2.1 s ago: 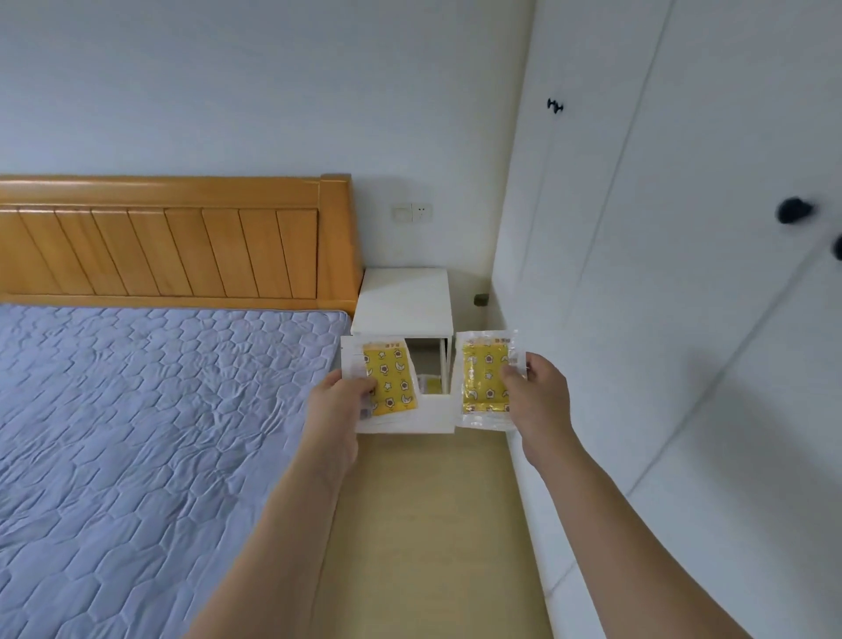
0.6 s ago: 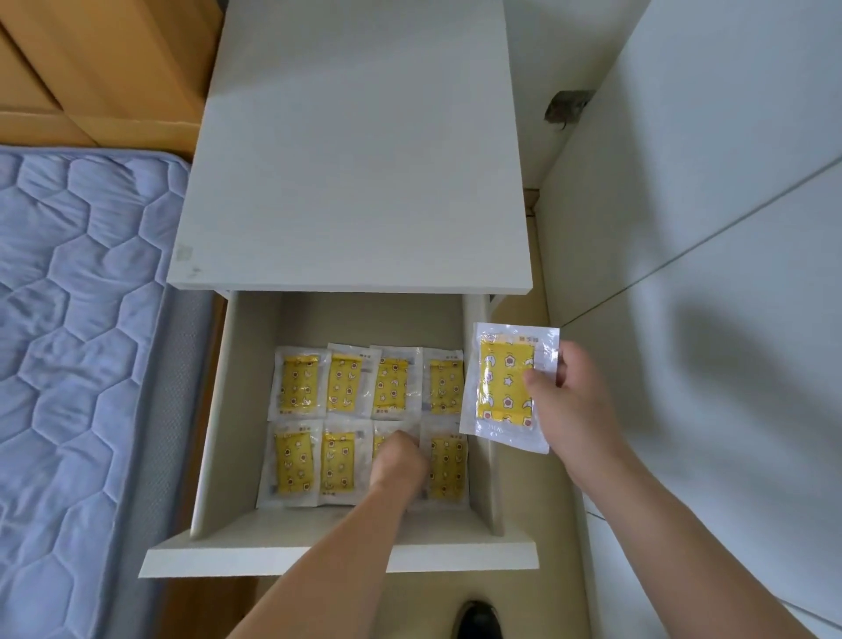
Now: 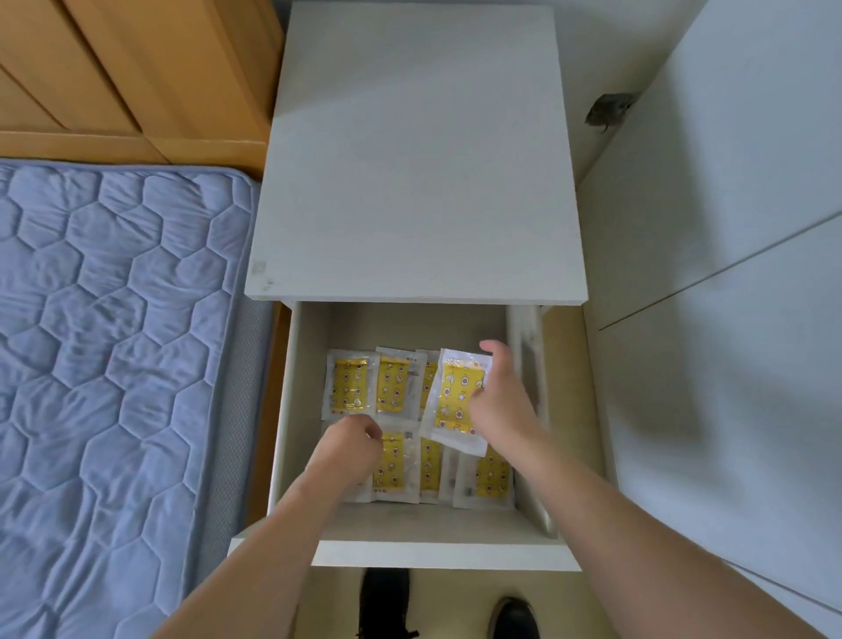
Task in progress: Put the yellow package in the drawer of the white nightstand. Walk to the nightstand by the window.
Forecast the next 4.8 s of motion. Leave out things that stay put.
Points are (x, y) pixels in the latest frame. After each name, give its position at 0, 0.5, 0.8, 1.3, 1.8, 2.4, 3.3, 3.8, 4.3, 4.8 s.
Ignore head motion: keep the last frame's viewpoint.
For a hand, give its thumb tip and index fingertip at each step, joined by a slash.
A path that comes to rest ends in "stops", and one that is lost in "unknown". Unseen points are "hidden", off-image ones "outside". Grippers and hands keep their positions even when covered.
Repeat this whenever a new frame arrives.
yellow package: (458, 399) (476, 382) (464, 387) (478, 408) (478, 408) hidden hidden hidden hidden hidden
left hand: (371, 435)/(384, 432) (400, 408)/(414, 408) (398, 402)/(410, 406) (342, 318)/(340, 313) unknown
right hand: (484, 394)/(481, 341) (493, 371)/(488, 336) (482, 372)/(487, 342) (457, 357)/(442, 318) unknown

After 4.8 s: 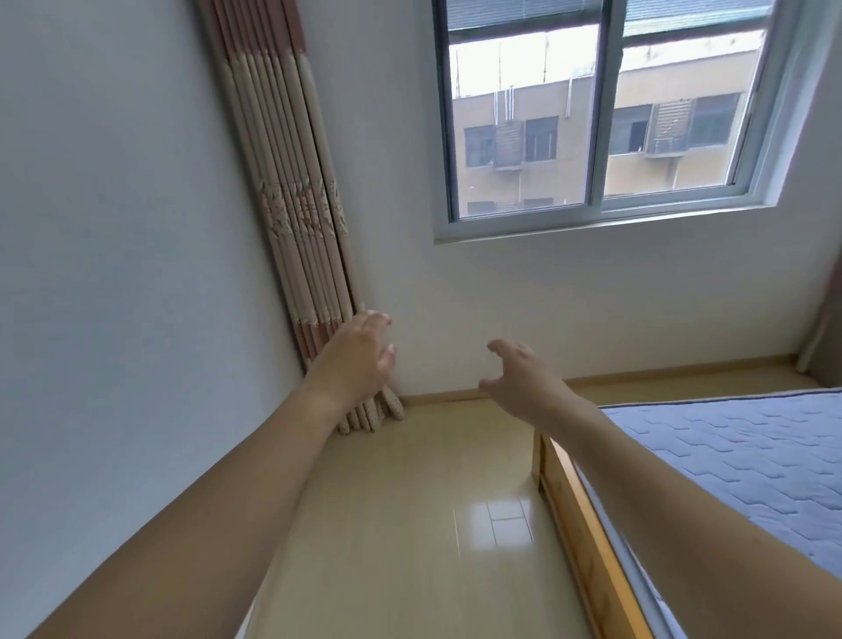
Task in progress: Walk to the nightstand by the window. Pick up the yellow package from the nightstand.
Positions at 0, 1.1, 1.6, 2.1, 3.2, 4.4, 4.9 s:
yellow package: hidden hidden hidden hidden (811, 190) outside outside
yellow package: hidden hidden hidden hidden (817, 190) outside outside
left hand: (393, 344)/(388, 316) (455, 221)/(458, 213) (514, 198)/(519, 191) (598, 187)/(606, 182) (805, 184)/(810, 186) outside outside
right hand: (483, 379)/(491, 341) (482, 233)/(489, 225) (537, 213)/(545, 207) (610, 201)/(623, 197) (826, 195)/outside outside outside

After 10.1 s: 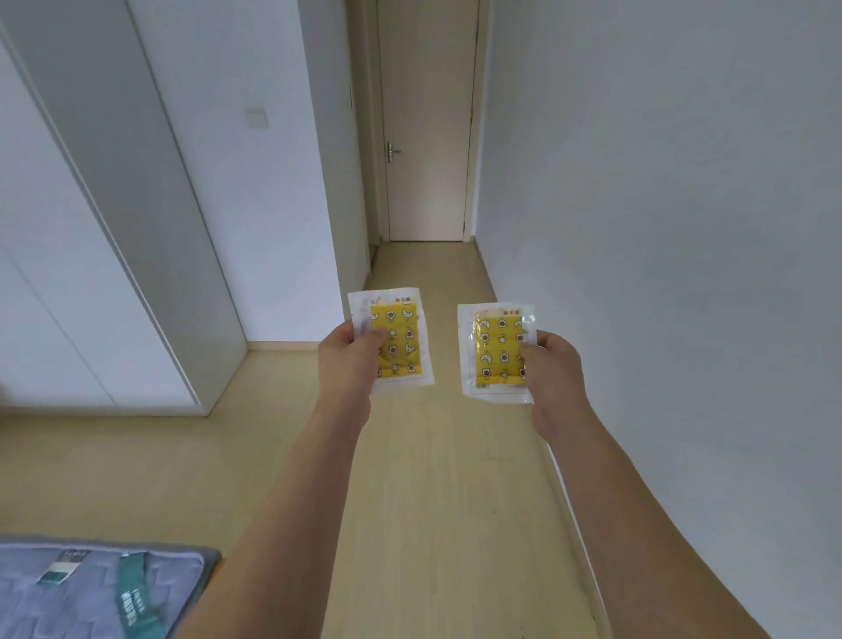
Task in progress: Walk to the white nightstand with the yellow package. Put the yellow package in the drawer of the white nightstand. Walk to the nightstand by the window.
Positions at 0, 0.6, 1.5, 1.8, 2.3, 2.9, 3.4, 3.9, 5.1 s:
yellow package: (393, 339) (296, 227) (70, 232) outside outside outside outside outside outside
yellow package: (497, 350) (348, 233) (114, 226) (41, 216) outside outside outside outside outside
left hand: (383, 332)/(387, 322) (285, 226)/(291, 224) (59, 232)/(62, 229) outside outside outside outside outside outside
right hand: (526, 355)/(508, 336) (362, 233)/(353, 229) (127, 226)/(114, 225) (56, 218)/(41, 217) outside outside outside outside outside

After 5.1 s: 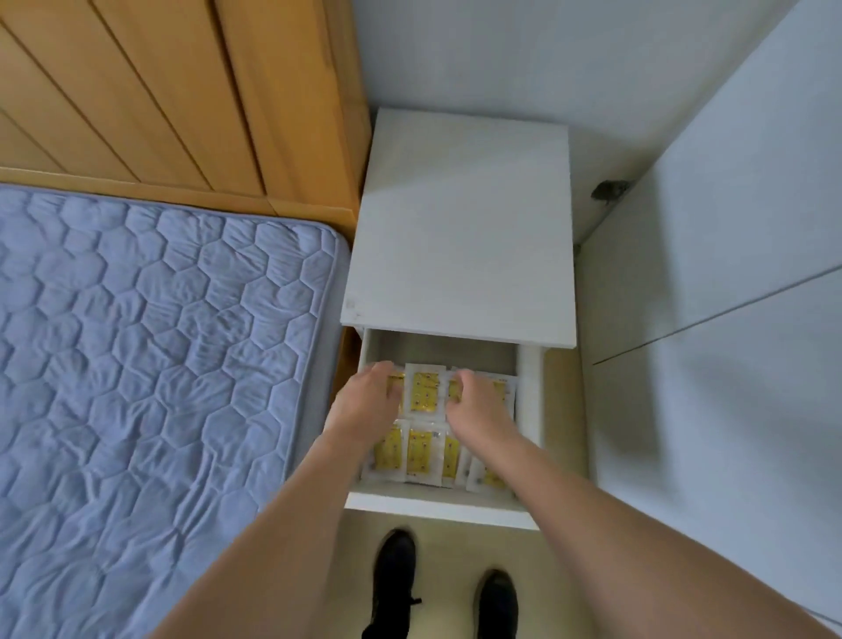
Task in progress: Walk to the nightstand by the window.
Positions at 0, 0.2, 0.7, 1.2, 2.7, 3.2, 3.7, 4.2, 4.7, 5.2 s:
left hand: (398, 381)/(392, 362) (318, 402)/(311, 373) unknown
right hand: (452, 401)/(453, 372) (423, 411)/(417, 362) unknown

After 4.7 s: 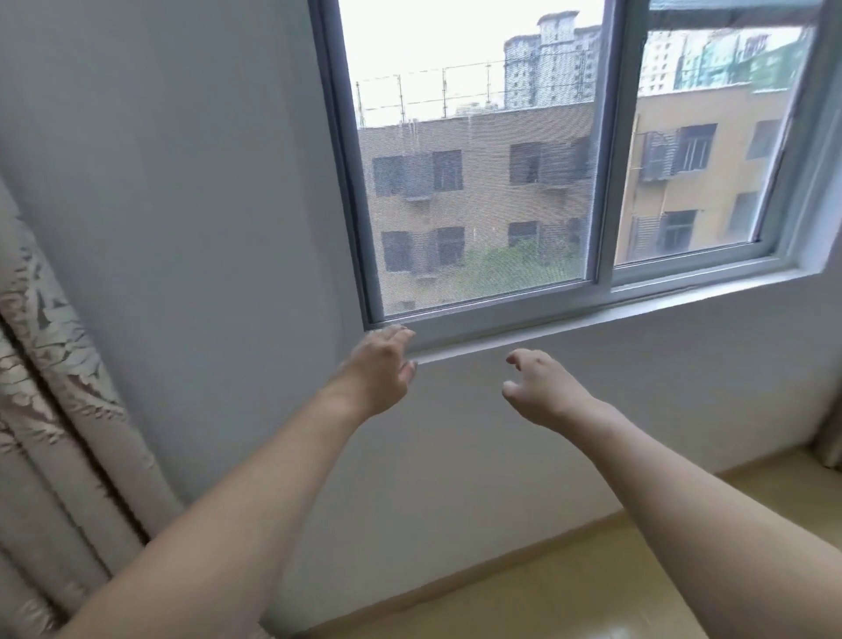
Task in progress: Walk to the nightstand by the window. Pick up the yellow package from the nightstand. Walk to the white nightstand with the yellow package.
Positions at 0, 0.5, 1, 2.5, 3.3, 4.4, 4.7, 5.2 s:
left hand: (413, 360)/(407, 330) (557, 285)/(561, 268) (709, 272)/(719, 260) outside outside outside outside outside
right hand: (509, 383)/(509, 358) (612, 314)/(621, 305) (770, 298)/(785, 291) outside outside outside outside outside

